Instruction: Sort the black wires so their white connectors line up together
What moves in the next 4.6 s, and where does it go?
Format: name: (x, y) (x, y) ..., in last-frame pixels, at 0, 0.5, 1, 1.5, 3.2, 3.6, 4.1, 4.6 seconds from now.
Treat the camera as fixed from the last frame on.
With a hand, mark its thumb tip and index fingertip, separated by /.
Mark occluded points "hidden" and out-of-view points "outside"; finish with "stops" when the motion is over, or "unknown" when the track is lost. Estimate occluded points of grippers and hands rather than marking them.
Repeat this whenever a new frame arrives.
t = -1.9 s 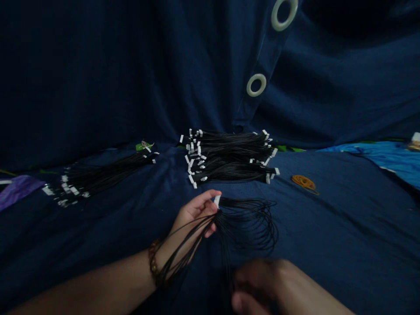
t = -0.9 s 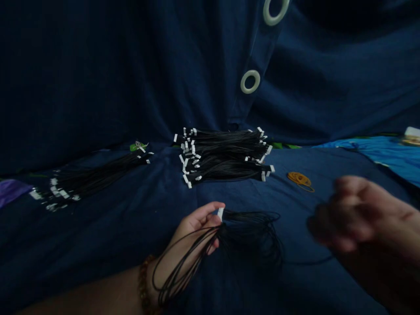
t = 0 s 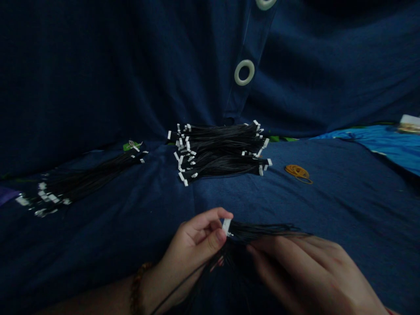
black wire bunch with white connector: (231, 240) (233, 239) (236, 241) (237, 239) (207, 211) (209, 209) (207, 210) (206, 212)
left hand: (229, 231)/(231, 217) (231, 232)/(232, 219) (234, 236)/(238, 225) (235, 236)/(237, 224) unknown
right hand: (265, 254)/(256, 263) (267, 256)/(259, 270) (266, 256)/(259, 271) (260, 256)/(251, 265) (214, 228)/(210, 241) (227, 228)/(219, 237) (213, 228)/(208, 245) (217, 233)/(212, 242)

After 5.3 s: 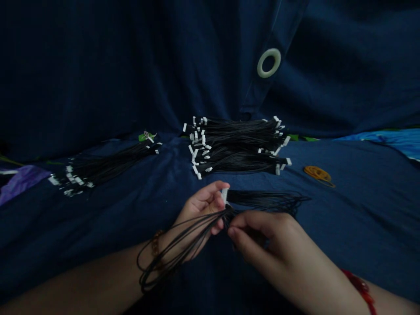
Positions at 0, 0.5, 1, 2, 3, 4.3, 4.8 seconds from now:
black wire bunch with white connector: (228, 211) (227, 211) (231, 211) (229, 212) (235, 221) (228, 207) (223, 202)
left hand: (230, 203)/(228, 186) (227, 198)/(228, 186) (232, 201)/(232, 189) (232, 204)/(228, 186) (236, 207)/(235, 195) (228, 196)/(227, 185) (222, 194)/(220, 181)
right hand: (234, 232)/(229, 246) (231, 225)/(226, 238) (237, 226)/(234, 237) unknown

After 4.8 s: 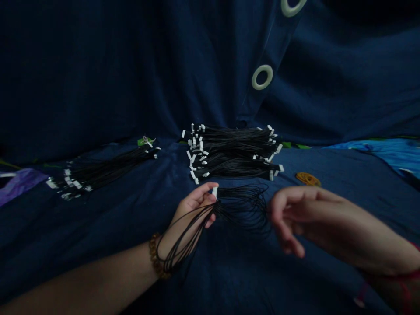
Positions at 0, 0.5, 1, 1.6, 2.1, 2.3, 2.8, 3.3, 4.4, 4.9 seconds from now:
black wire bunch with white connector: (219, 206) (225, 212) (229, 222) (228, 221) (229, 221) (230, 221) (229, 222) (230, 222) (213, 198) (213, 198)
left hand: (218, 198)/(217, 185) (223, 203)/(223, 191) (227, 211)/(228, 199) (226, 211)/(226, 200) (228, 211)/(228, 201) (228, 210)/(229, 200) (228, 212)/(228, 199) (229, 211)/(229, 199) (212, 197)/(208, 178) (213, 199)/(209, 179)
right hand: (277, 217)/(269, 225) (285, 201)/(282, 206) (264, 231)/(261, 238) (261, 228)/(256, 233) (263, 234)/(254, 240) (265, 236)/(254, 243) (264, 235)/(256, 240) (263, 234)/(256, 241) (256, 239)/(248, 250) unknown

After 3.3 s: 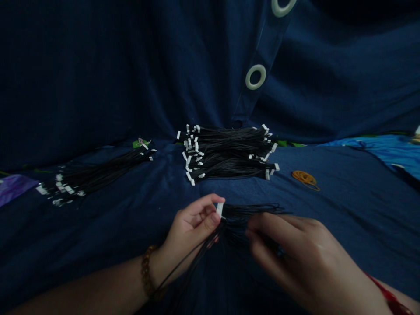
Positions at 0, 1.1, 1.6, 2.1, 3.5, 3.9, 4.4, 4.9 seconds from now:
black wire bunch with white connector: (224, 224) (208, 199) (208, 200) (211, 207) (224, 227) (226, 229) (229, 229) (213, 205)
left hand: (223, 213)/(224, 200) (206, 199)/(202, 179) (208, 201)/(204, 181) (211, 198)/(208, 184) (222, 214)/(223, 202) (224, 217)/(227, 206) (227, 218)/(230, 207) (211, 202)/(209, 186)
right hand: (257, 235)/(250, 243) (251, 240)/(243, 251) unknown

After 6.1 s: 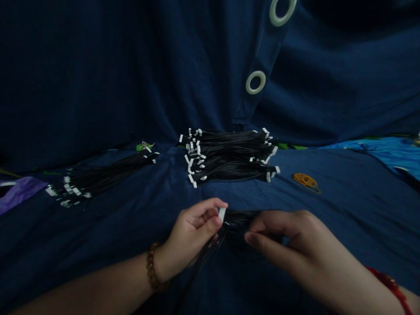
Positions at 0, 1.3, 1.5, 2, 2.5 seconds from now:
black wire bunch with white connector: (226, 227) (234, 229) stops
left hand: (224, 218)/(227, 207) (230, 225)/(233, 213) (231, 226)/(234, 214) (231, 227)/(235, 215) (234, 228)/(237, 217)
right hand: (248, 236)/(253, 255) (250, 238)/(246, 249) (251, 241)/(248, 254) (253, 242)/(249, 254) (246, 240)/(243, 252)

